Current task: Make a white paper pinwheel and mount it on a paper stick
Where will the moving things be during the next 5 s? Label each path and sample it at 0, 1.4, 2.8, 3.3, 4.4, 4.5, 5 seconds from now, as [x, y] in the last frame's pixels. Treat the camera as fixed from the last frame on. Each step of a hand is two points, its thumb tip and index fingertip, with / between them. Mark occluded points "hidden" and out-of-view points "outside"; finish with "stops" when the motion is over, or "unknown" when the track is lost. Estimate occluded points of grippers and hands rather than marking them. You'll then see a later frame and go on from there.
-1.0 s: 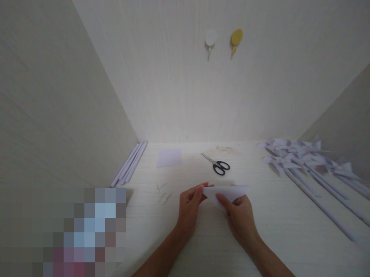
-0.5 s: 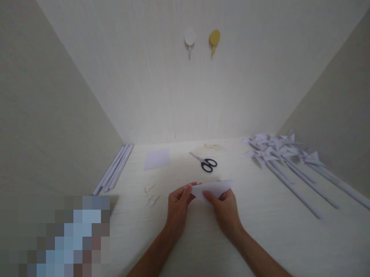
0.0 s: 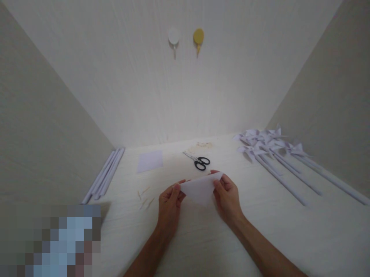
white square paper sheet: [201, 189] [203, 190] [202, 189] [198, 191] [201, 191] [200, 191] [197, 199]
right hand: [212, 179]/[212, 172] [218, 176]/[220, 173] [218, 173]/[218, 174] [215, 174]/[215, 180] [216, 174]/[210, 178] [216, 174]/[210, 178] [213, 180]/[212, 186]

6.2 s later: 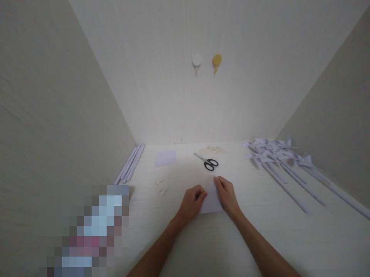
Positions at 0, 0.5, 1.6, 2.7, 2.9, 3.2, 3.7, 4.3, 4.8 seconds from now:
white square paper sheet: [212, 200] [211, 199] [214, 194] [219, 192] [221, 190] [227, 183] [213, 201] [214, 202] [218, 191]
left hand: [207, 192]/[205, 200] [206, 191]/[204, 197] [206, 190]/[205, 196] [206, 191]/[203, 198] [205, 190]/[203, 197] [198, 183]/[197, 192] [209, 192]/[205, 199] [209, 193]/[204, 200] [205, 187]/[202, 197]
right hand: [213, 178]/[217, 189] [211, 180]/[214, 189] [218, 173]/[220, 177] [223, 172]/[225, 179] [228, 171]/[229, 177] [236, 170]/[237, 175] [211, 178]/[213, 182] [212, 179]/[215, 184] [227, 172]/[231, 181]

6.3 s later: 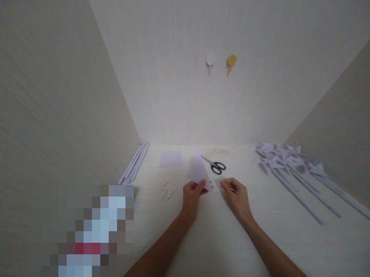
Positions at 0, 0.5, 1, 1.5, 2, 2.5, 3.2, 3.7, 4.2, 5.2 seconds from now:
black-handled scissors: [213, 165] [213, 165] [228, 175] [226, 199] [224, 204] [225, 204] [225, 204] [225, 203] [224, 204] [229, 201]
left hand: [206, 179]/[206, 184] [206, 182]/[206, 184] [204, 180]/[199, 177] [199, 177]/[199, 179] [200, 178]/[200, 178] [201, 178]/[201, 178] [202, 178]/[202, 178] [204, 180]/[204, 179] [204, 179]/[203, 179] [200, 178]/[200, 177]
right hand: [221, 182]/[221, 185] [218, 167]/[220, 166] [227, 179]/[229, 184] [225, 205]/[235, 221] [223, 211]/[235, 224] [224, 211]/[238, 225] [224, 210]/[237, 223] [224, 210]/[238, 225] [224, 210]/[237, 224] [233, 210]/[239, 225]

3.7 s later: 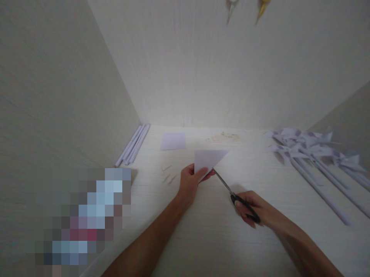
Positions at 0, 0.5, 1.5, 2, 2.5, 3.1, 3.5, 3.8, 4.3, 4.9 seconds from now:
white square paper sheet: [207, 160] [206, 160] [201, 157] [202, 158] [203, 158] [202, 156] [206, 159] [211, 158] [207, 161] [217, 160]
black-handled scissors: [233, 195] [232, 195] [238, 193] [232, 147] [216, 138] stops
left hand: [210, 167]/[209, 166] [209, 167]/[209, 166] [205, 164]/[205, 163] [205, 165]/[205, 164] [206, 165]/[206, 165] [204, 163]/[206, 166] [209, 165]/[210, 168] [208, 163]/[210, 165] [198, 159]/[209, 163] [208, 164]/[208, 165]
right hand: [232, 202]/[246, 218] [231, 202]/[244, 217] [242, 204]/[246, 218] [235, 153]/[236, 157] [221, 142]/[222, 140] [225, 143]/[222, 147] [213, 163]/[215, 167] [217, 158]/[220, 166] [215, 159]/[215, 165] [228, 152]/[214, 158]

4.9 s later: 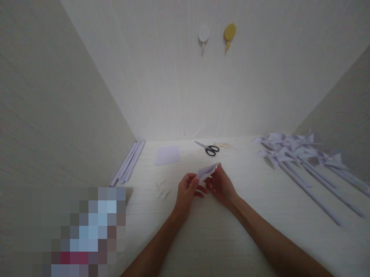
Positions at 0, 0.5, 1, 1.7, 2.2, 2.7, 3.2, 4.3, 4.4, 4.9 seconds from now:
white square paper sheet: [207, 172] [202, 177] [203, 179] [206, 176] [203, 174] [199, 173] [194, 176] [197, 175] [198, 175] [195, 174]
left hand: [198, 176]/[200, 178] [190, 173]/[195, 173] [197, 177]/[195, 173] [196, 177]/[191, 176] [184, 173]/[179, 172] [193, 174]/[193, 171] [185, 171]/[187, 171] [190, 173]/[190, 175] [186, 172]/[188, 175] [186, 172]/[187, 173]
right hand: [216, 163]/[205, 170] [212, 171]/[207, 169] [210, 168]/[208, 171] [215, 165]/[217, 168] [219, 165]/[220, 167] [216, 164]/[216, 166] [211, 171]/[212, 178] [208, 170]/[206, 170] stops

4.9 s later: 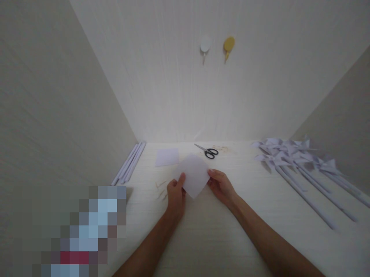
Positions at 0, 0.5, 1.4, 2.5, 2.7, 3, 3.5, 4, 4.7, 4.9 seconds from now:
white square paper sheet: [194, 175] [195, 178] [203, 183] [194, 177] [193, 160] [197, 156] [190, 154] [192, 156] stops
black-handled scissors: [206, 151] [206, 151] [204, 151] [228, 191] [231, 192] [227, 194] [213, 203] [207, 207] stops
left hand: [185, 173]/[186, 175] [195, 178]/[192, 173] [199, 182]/[199, 174] [189, 175]/[187, 175] [190, 163]/[185, 165] [194, 157]/[193, 159] [187, 154]/[186, 155] [187, 156]/[189, 159] stops
right hand: [207, 171]/[205, 173] [211, 170]/[212, 173] [210, 154]/[211, 152] [216, 197]/[218, 200] [217, 199]/[219, 201] [214, 201]/[215, 203] [209, 209]/[211, 221] [203, 216]/[212, 226] stops

